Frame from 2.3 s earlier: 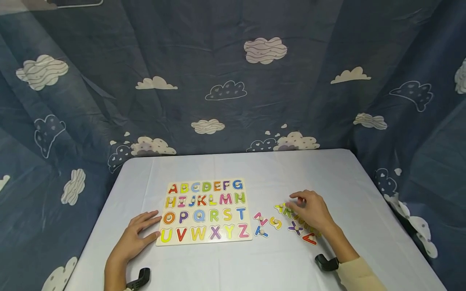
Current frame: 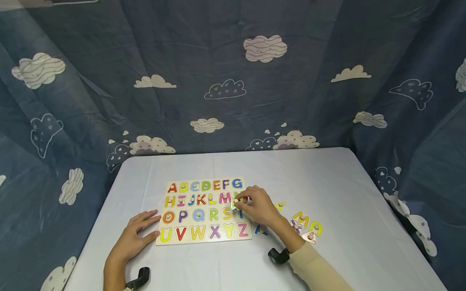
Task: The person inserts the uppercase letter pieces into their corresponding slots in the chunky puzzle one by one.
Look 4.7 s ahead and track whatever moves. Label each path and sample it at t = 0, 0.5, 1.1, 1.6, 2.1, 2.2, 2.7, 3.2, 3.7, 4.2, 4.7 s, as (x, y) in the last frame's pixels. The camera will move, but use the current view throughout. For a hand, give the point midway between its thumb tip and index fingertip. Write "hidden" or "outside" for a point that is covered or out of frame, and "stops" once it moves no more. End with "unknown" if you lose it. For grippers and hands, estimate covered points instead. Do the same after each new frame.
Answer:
green letter R piece: (236, 204) (219, 211) (214, 214) stops
yellow letter S piece: (275, 222) (275, 222) (275, 222) (275, 222) (275, 222) (275, 222) (275, 222) (275, 222) (275, 220) (266, 210) (247, 202)
right hand: (242, 202) (225, 208) (219, 212) (219, 211) (236, 206) (242, 205) (272, 204) (282, 217) (281, 218) (273, 208) (252, 202)

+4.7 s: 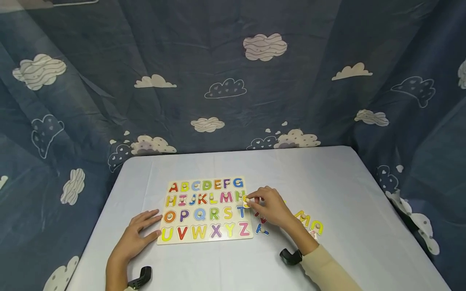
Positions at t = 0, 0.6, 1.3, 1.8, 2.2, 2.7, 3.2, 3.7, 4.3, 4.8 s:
yellow letter S piece: (248, 201) (228, 209) stops
blue letter T piece: (261, 230) (261, 230) (261, 230) (261, 230) (261, 230) (261, 230) (263, 226) (261, 217) (243, 209) (241, 210)
right hand: (253, 201) (235, 208) (234, 212) (240, 208) (256, 208) (267, 223) (271, 229) (267, 217) (252, 207) (247, 209)

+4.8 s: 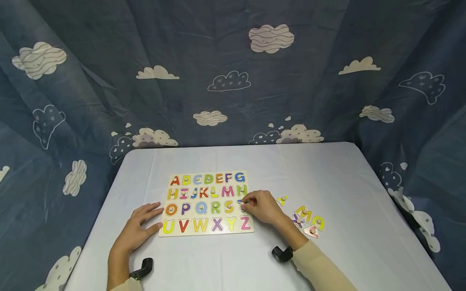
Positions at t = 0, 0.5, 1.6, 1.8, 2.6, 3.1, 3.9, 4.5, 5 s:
yellow letter U piece: (318, 223) (318, 223) (318, 223) (318, 223) (319, 224) (309, 218) (239, 212) (197, 213) (178, 220)
right hand: (248, 204) (249, 205) (302, 204) (313, 211) (324, 221) (316, 217) (245, 210) (203, 212) (186, 216)

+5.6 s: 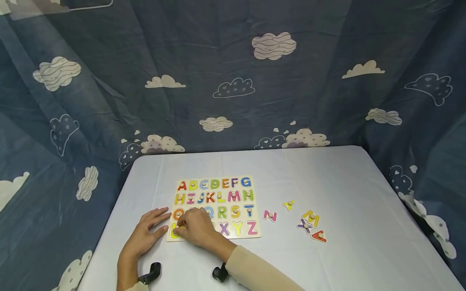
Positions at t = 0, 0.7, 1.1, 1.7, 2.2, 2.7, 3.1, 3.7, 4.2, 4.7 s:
red letter V piece: (319, 236) (319, 236) (319, 236) (319, 236) (319, 236) (317, 235) (319, 236) (312, 227) (270, 214) (232, 214)
right hand: (183, 228) (183, 229) (212, 216) (279, 205) (316, 219) (320, 232) (326, 238) (318, 226) (278, 213) (239, 212)

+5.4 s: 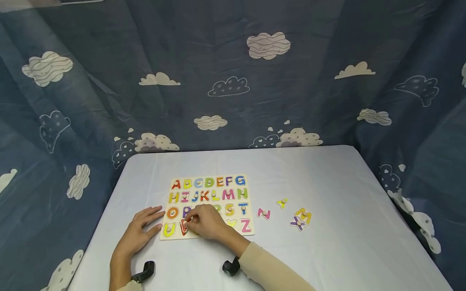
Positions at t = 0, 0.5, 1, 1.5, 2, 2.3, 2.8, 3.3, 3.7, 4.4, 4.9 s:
yellow-orange letter W piece: (304, 216) (304, 216) (304, 216) (304, 216) (304, 216) (304, 216) (304, 216) (303, 215) (304, 216) (292, 208) (249, 209)
right hand: (192, 223) (191, 226) (191, 226) (209, 216) (254, 204) (283, 201) (307, 210) (311, 213) (311, 213) (301, 209) (258, 209)

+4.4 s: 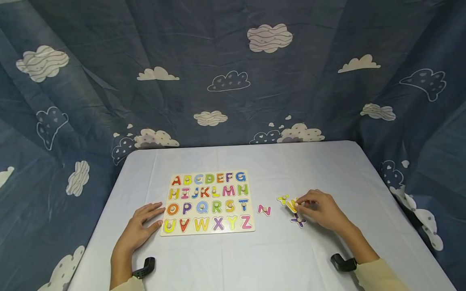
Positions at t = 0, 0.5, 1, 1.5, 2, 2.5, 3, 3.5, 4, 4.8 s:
yellow-orange letter W piece: (293, 205) (249, 206) (218, 212) (201, 218) (199, 224) stops
right hand: (302, 206) (259, 206) (228, 213) (210, 218) (208, 222) (208, 224) (212, 222) (254, 203) (298, 207) (305, 220)

